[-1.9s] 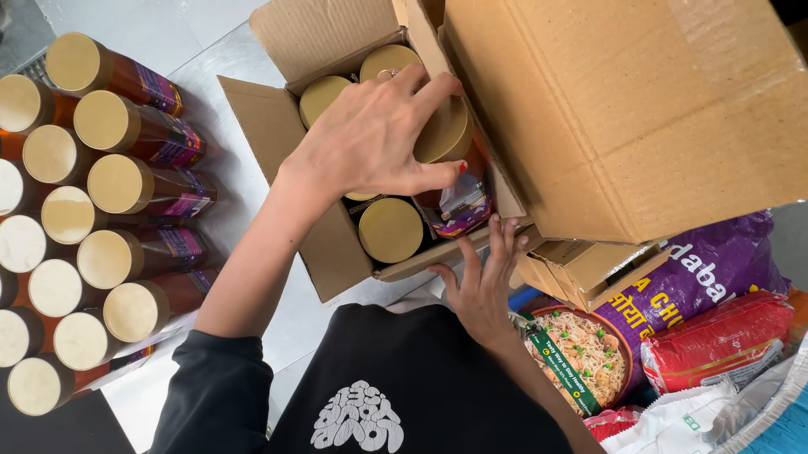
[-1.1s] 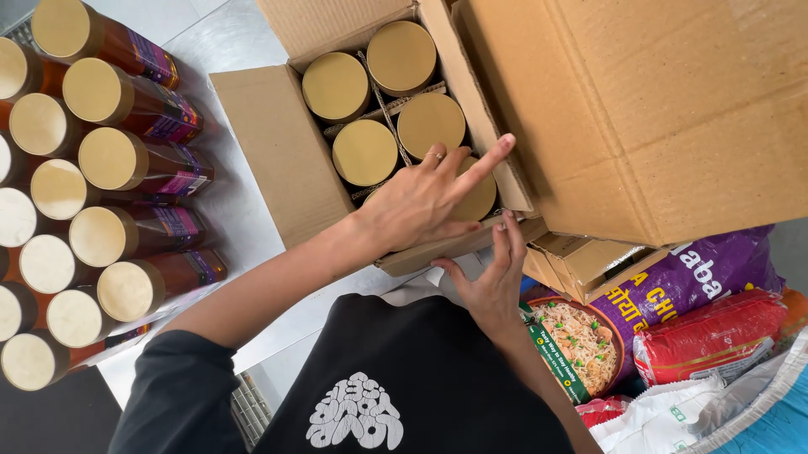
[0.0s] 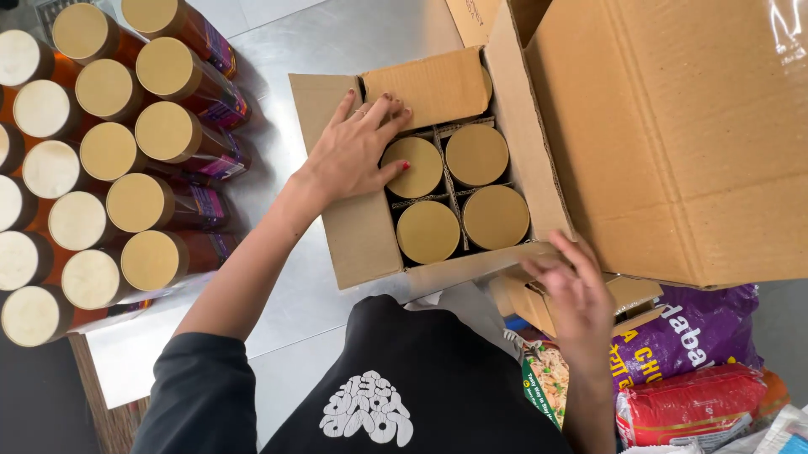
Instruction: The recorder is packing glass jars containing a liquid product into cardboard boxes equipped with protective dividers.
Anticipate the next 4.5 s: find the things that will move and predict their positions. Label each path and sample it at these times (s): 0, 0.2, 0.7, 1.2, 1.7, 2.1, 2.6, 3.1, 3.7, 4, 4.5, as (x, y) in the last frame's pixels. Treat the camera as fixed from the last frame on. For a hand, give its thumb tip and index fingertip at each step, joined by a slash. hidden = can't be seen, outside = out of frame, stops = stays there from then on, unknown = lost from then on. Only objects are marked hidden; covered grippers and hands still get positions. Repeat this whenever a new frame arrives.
cardboard box with dividers: (436, 170) (436, 169) (440, 162) (458, 163) (460, 164) (447, 167) (449, 168) (441, 162) (434, 167) (424, 108) (411, 5)
left hand: (402, 165)/(406, 112) (402, 163)/(405, 113) (363, 132)/(316, 76) (405, 144)/(409, 97) (438, 131)/(444, 102) (467, 190)/(458, 113) (430, 204)/(440, 126) (455, 190)/(438, 132) (417, 201)/(362, 169) (405, 139)/(353, 116) (389, 26)/(337, 13)
right hand: (528, 276)/(566, 227) (509, 244)/(548, 206) (509, 237)/(543, 206) (549, 232)/(545, 202) (550, 234)/(576, 208) (500, 220)/(541, 196) (480, 262)/(487, 217) (476, 258)/(503, 230) (471, 250)/(503, 227) (459, 182)/(492, 157) (449, 56)/(466, 36)

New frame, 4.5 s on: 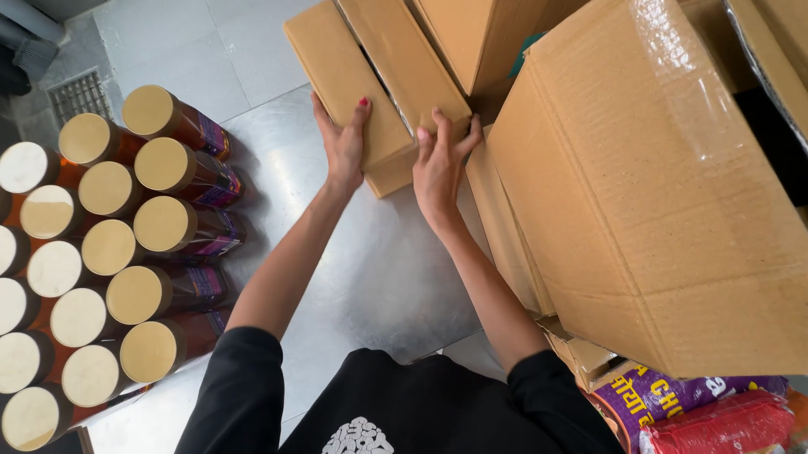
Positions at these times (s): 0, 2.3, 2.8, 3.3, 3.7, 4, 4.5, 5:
cardboard box with dividers: (383, 82) (407, 146) (365, 58) (351, 71) stops
cardboard box with dividers: (583, 357) (640, 363) (608, 377) (521, 416) outside (257, 396) (395, 275) (332, 298)
left hand: (364, 103)/(315, 92) (296, 81)/(300, 65) (336, 55)/(296, 38) (420, 134)/(367, 48) (146, 300)/(105, 239) (293, 309)/(299, 273) (369, 253)/(369, 230) (375, 285)/(383, 247)
right hand: (422, 128)/(436, 109) (638, 400)/(646, 407) unknown

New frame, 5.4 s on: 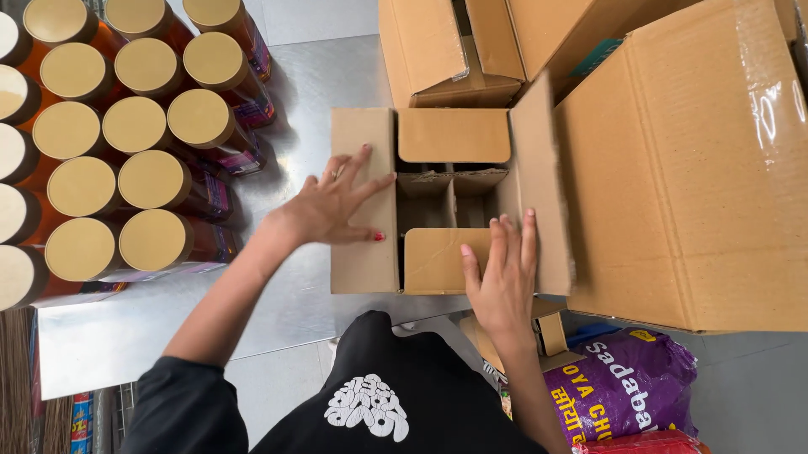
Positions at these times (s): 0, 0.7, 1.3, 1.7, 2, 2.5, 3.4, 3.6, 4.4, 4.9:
cardboard box with dividers: (452, 202) (455, 213) (456, 200) (457, 199) (460, 194) (470, 199) (451, 210) stops
gold-lidded jar of amber liquid: (177, 241) (177, 241) (177, 241) (177, 241) (177, 241) (177, 241) (177, 241) (177, 241) (212, 252) (276, 192)
left hand: (376, 240)/(388, 180) (405, 129)/(397, 109) (404, 79)/(378, 113) (401, 75)/(387, 110) (398, 117)/(382, 87) (380, 165)/(377, 127) (340, 201)/(347, 174) (315, 207)/(319, 178) (232, 264)/(191, 219) (303, 180)/(240, 171)
right hand: (466, 249)/(494, 224) (473, 333)/(497, 296) (471, 304)/(507, 284) (464, 301)/(501, 285) (464, 301)/(505, 284) (467, 311)/(502, 288) (398, 326)/(377, 280) (399, 325)/(379, 282) stops

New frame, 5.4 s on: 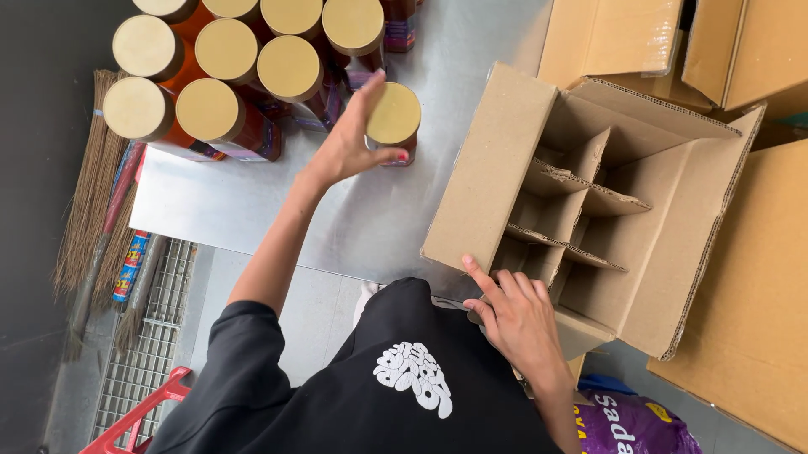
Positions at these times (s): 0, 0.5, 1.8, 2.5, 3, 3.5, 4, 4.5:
gold-lidded jar of amber liquid: (393, 122) (379, 103) (640, 106) (580, 140) (579, 134) (578, 138) (573, 147) (573, 147)
gold-lidded jar of amber liquid: (300, 79) (300, 79) (300, 79) (300, 79) (300, 79) (300, 79) (305, 93) (321, 112)
left hand: (406, 163)/(380, 72) (400, 112)/(327, 33) (644, 135)/(658, 44) (557, 177)/(592, 116) (556, 162)/(581, 138) (539, 159)/(574, 138) (322, 87)/(287, 49) (340, 118)/(301, 55)

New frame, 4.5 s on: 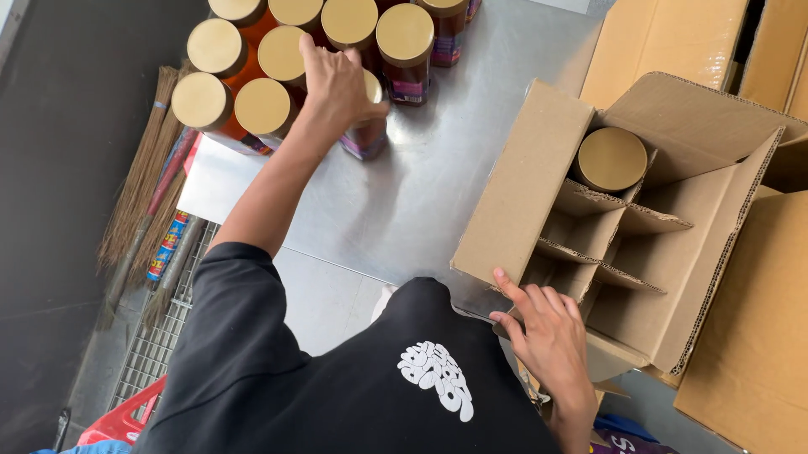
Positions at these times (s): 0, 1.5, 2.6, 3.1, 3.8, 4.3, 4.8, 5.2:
gold-lidded jar of amber liquid: (364, 111) (560, 135) (761, 185) (739, 193) (705, 200) (695, 197) (689, 191) (673, 187)
left hand: (381, 118)/(353, 56) (519, 175)/(574, 47) (764, 206)/outside (727, 225)/outside (674, 225)/(771, 177) (669, 226)/(737, 184) (642, 205)/(703, 199) (631, 190)/(674, 195)
right hand: (493, 316)/(500, 269) (534, 333)/(504, 272) (509, 318)/(573, 316) (511, 316)/(562, 329) (513, 316)/(565, 329) (513, 318)/(569, 327) stops

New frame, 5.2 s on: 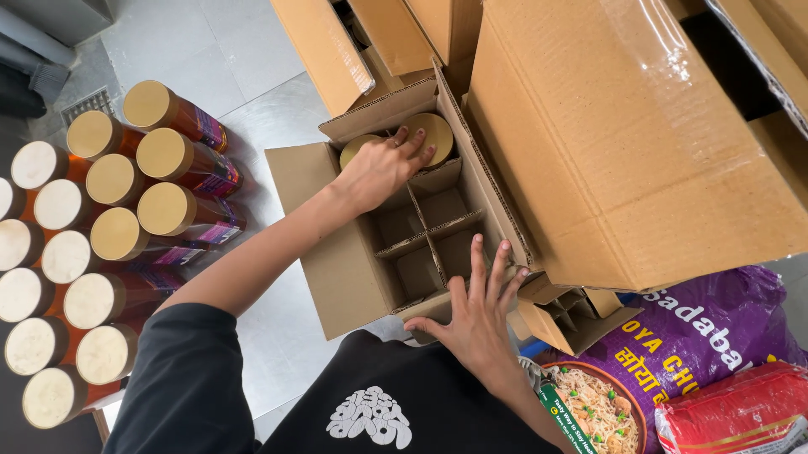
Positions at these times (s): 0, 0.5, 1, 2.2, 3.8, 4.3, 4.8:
cardboard box with dividers: (417, 208) (418, 208) (427, 203) (432, 192) (440, 196) (444, 202) (443, 213)
gold-lidded jar of amber liquid: (425, 140) (434, 140) (452, 130) stops
gold-lidded jar of amber liquid: (187, 213) (187, 213) (187, 213) (210, 235) (133, 259) hidden hidden
left hand: (403, 166)/(429, 145) (402, 179)/(431, 147) (324, 184)/(330, 165) (237, 208)/(186, 228) (173, 245)/(88, 183) unknown
right hand: (407, 327)/(458, 290) (407, 323)/(458, 291) (423, 322)/(471, 289) (434, 318)/(482, 285) (434, 318)/(482, 285) (422, 315)/(475, 282) (424, 316)/(476, 284)

